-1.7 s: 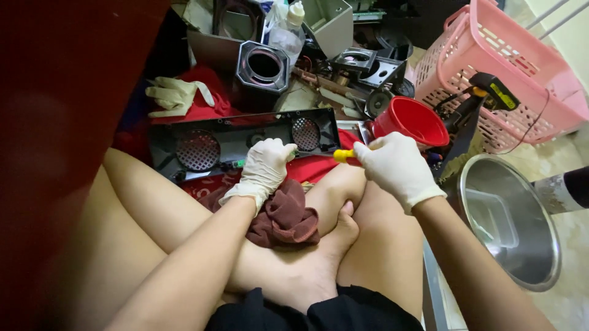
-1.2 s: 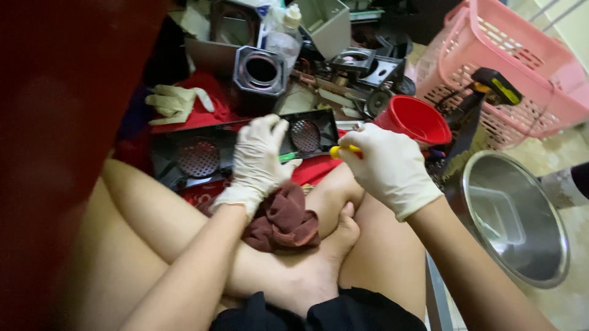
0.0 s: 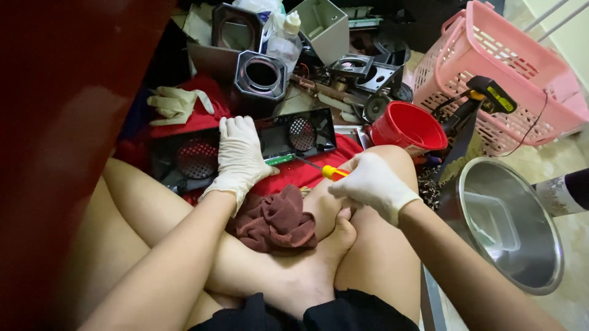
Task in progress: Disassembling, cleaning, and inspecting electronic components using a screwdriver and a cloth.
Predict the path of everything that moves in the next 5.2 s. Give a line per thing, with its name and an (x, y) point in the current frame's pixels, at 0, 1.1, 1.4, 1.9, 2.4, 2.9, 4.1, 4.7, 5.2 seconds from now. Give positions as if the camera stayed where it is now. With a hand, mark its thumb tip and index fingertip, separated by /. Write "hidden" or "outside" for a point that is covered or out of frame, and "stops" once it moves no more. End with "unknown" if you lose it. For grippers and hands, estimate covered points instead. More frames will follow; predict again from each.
yellow and red screwdriver: (331, 172) (331, 165) (332, 168) (329, 166) (333, 165) (327, 164) (329, 172) (365, 193) (325, 182)
black grille panel with green circuit strip: (245, 149) (243, 151) (241, 151) (241, 152) (237, 151) (237, 154) (239, 152) (248, 154) (280, 103)
left hand: (268, 170)/(247, 121) (271, 171)/(247, 122) (268, 171)/(244, 122) (262, 164)/(244, 120) (267, 173)/(242, 122) (266, 173)/(241, 122) (268, 170)/(242, 121) (273, 177)/(258, 117) (294, 126)/(286, 51)
right hand: (331, 187)/(341, 185) (341, 180)/(342, 168) (332, 174)/(339, 173) (342, 176)/(336, 162) (336, 158)/(342, 162) (331, 167)/(333, 158) (324, 183)/(331, 182) (370, 205)/(365, 198) (324, 195)/(323, 176)

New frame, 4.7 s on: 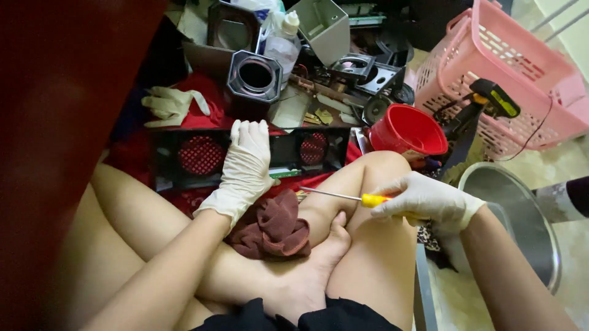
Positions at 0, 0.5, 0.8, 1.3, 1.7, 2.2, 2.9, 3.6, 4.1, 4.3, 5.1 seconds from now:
yellow and red screwdriver: (370, 200) (329, 187) (308, 178) (324, 174) stops
black grille panel with green circuit strip: (251, 156) (279, 110) (322, 92) (337, 123) (311, 155) (260, 151) (261, 151) (248, 149) (253, 141) stops
left hand: (276, 180)/(262, 120) (298, 130)/(291, 55) (325, 99)/(336, 18) (352, 126)/(359, 52) (302, 71)/(282, 54) (315, 136)/(318, 84) (258, 162)/(271, 134) (240, 152)/(252, 130) (239, 150)/(250, 130) (234, 151)/(247, 130) (239, 157)/(250, 132)
right hand: (375, 213)/(370, 205) (328, 200)/(328, 180) (307, 185)/(306, 166) (365, 120)/(359, 130) (343, 151)/(339, 150) (293, 148)/(290, 146) (277, 160)/(266, 157) (330, 124)/(329, 124) (322, 125)/(322, 126) (334, 135)/(336, 133) (360, 113)/(365, 110)

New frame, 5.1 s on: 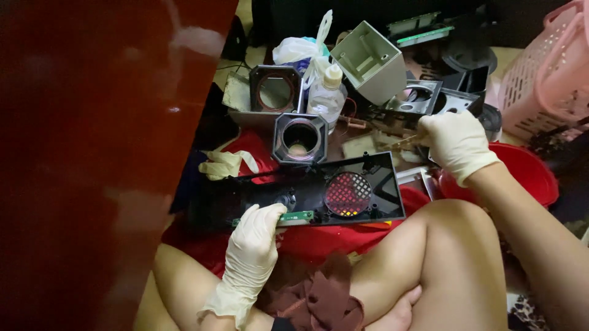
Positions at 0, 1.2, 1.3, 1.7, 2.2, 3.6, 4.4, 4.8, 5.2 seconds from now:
black grille panel with green circuit strip: (294, 199) (280, 218) stops
light gray open speaker box: (368, 62) (368, 62) (368, 62) (386, 58) (379, 70) (376, 71) (377, 65) (377, 63) (371, 58)
stacked black panels with posts and green strips: (423, 30) (423, 30) (423, 30) (423, 30) (423, 30) outside outside outside outside
thin brown circuit strip: (402, 143) (384, 150) (395, 142) (395, 128) hidden hidden hidden hidden hidden
left hand: (277, 229)/(284, 206) (375, 166)/(374, 162) (389, 152)/(390, 149) (390, 138)/(387, 130) (382, 119)/(362, 66) (370, 104)/(374, 101) (378, 100)/(375, 99) (372, 101)/(374, 102) (366, 99)/(369, 101)
right hand: (421, 142)/(427, 138) (417, 119)/(432, 101) (388, 116)/(408, 66) (380, 97)/(400, 57) (402, 87)/(404, 40) outside/(476, 11) outside outside outside

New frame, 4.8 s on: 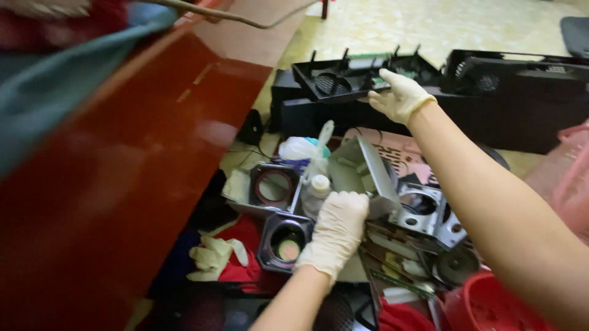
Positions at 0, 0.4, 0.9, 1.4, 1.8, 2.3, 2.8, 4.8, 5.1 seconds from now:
light gray open speaker box: (363, 175) (359, 170) (362, 172) (374, 180) (402, 252) (383, 277) (397, 275) (385, 276) (385, 276)
round black speaker driver: (379, 175) (379, 175) (379, 175) (379, 175) (379, 175) (358, 178) (364, 166) (475, 136) (467, 142)
left hand: (360, 207)/(361, 209) (354, 204)/(356, 206) (359, 197)/(361, 200) (390, 204)/(393, 211) (389, 292)/(392, 290) (361, 309)/(362, 306) (372, 304)/(381, 297) (443, 141)/(436, 119) (428, 153)/(430, 141)
right hand: (385, 68)/(382, 91) (383, 70)/(380, 88) (381, 70)/(370, 88) (450, 142)/(428, 171) (458, 198)/(443, 225) (377, 164)/(387, 164) (387, 157)/(393, 158) (482, 146)/(483, 139) (480, 155)/(480, 151)

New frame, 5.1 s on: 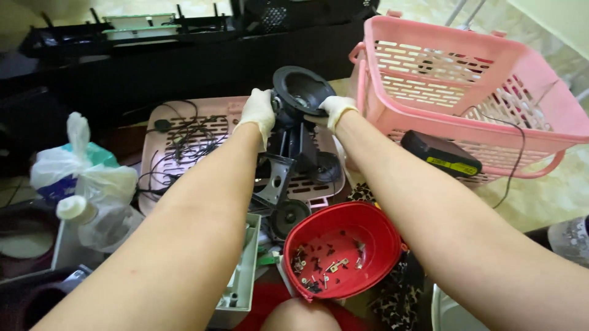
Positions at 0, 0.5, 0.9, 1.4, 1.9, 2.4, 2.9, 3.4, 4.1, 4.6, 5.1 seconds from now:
light gray open speaker box: (239, 267) (239, 267) (239, 267) (239, 267) (239, 267) (239, 267) (239, 267) (239, 267) (239, 267) (245, 284) (149, 251)
round black speaker driver: (304, 91) (305, 74) (300, 81) (289, 96) stops
silver speaker faceplates: (273, 180) (273, 180) (273, 180) (273, 180) (258, 177) (255, 173) (267, 147) (304, 145) (282, 174) stops
black open speaker housing: (294, 147) (294, 147) (294, 147) (294, 147) (294, 147) (301, 159) (325, 166) (338, 150) (343, 160) stops
left hand: (276, 111)/(274, 98) (249, 97)/(247, 94) (288, 122)/(283, 121) (261, 169)/(244, 172) (305, 215)/(260, 177) (260, 186)/(240, 176) (273, 170)/(267, 154) (320, 169)/(288, 143) (168, 260)/(178, 237) outside/(114, 326) (162, 239)/(171, 247)
right hand: (319, 101)/(320, 96) (324, 85)/(325, 82) (328, 130)/(330, 115) (285, 135)/(311, 134) (318, 191)/(328, 138) (307, 185)/(308, 133) (319, 189)/(343, 164) (334, 166)/(353, 144) (270, 228)/(270, 223) (261, 258)/(275, 256) (216, 235)/(241, 228)

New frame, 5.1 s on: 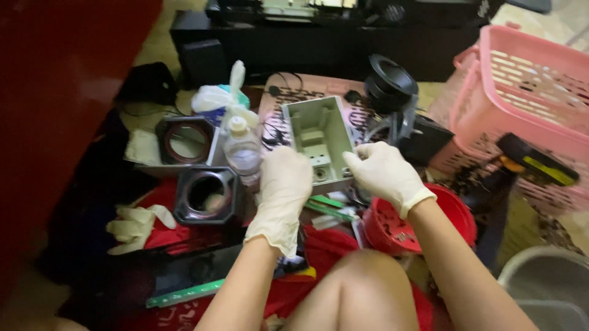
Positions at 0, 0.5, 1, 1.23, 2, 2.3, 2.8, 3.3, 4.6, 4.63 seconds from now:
light gray open speaker box: (319, 143) (302, 74) (301, 65) stops
small black wired speaker: (204, 62) (204, 62) (222, 58) (240, 45) (368, 48) (355, 88) (353, 80) (358, 83) (364, 80) (364, 80)
small black wired speaker: (149, 85) (149, 85) (149, 85) (149, 85) (149, 85) (149, 85) (149, 85) (149, 85) (199, 90) (199, 90)
left hand: (302, 152)/(299, 163) (209, 57)/(203, 52) (211, 61)/(204, 36) (225, 50)/(226, 15) (345, 56)/outside (204, 59)/(203, 57) (179, 121)/(175, 116) (215, 115)/(212, 109) (317, 87)/(316, 89) (319, 87)/(318, 89)
right hand: (345, 156)/(353, 162) (324, 87)/(328, 102) (313, 66)/(314, 68) (320, 60)/(313, 63) (364, 65)/(382, 29) (361, 75)/(381, 59) (359, 70)/(389, 50) (363, 74)/(394, 56) (265, 99)/(275, 78) (263, 98)/(273, 78)

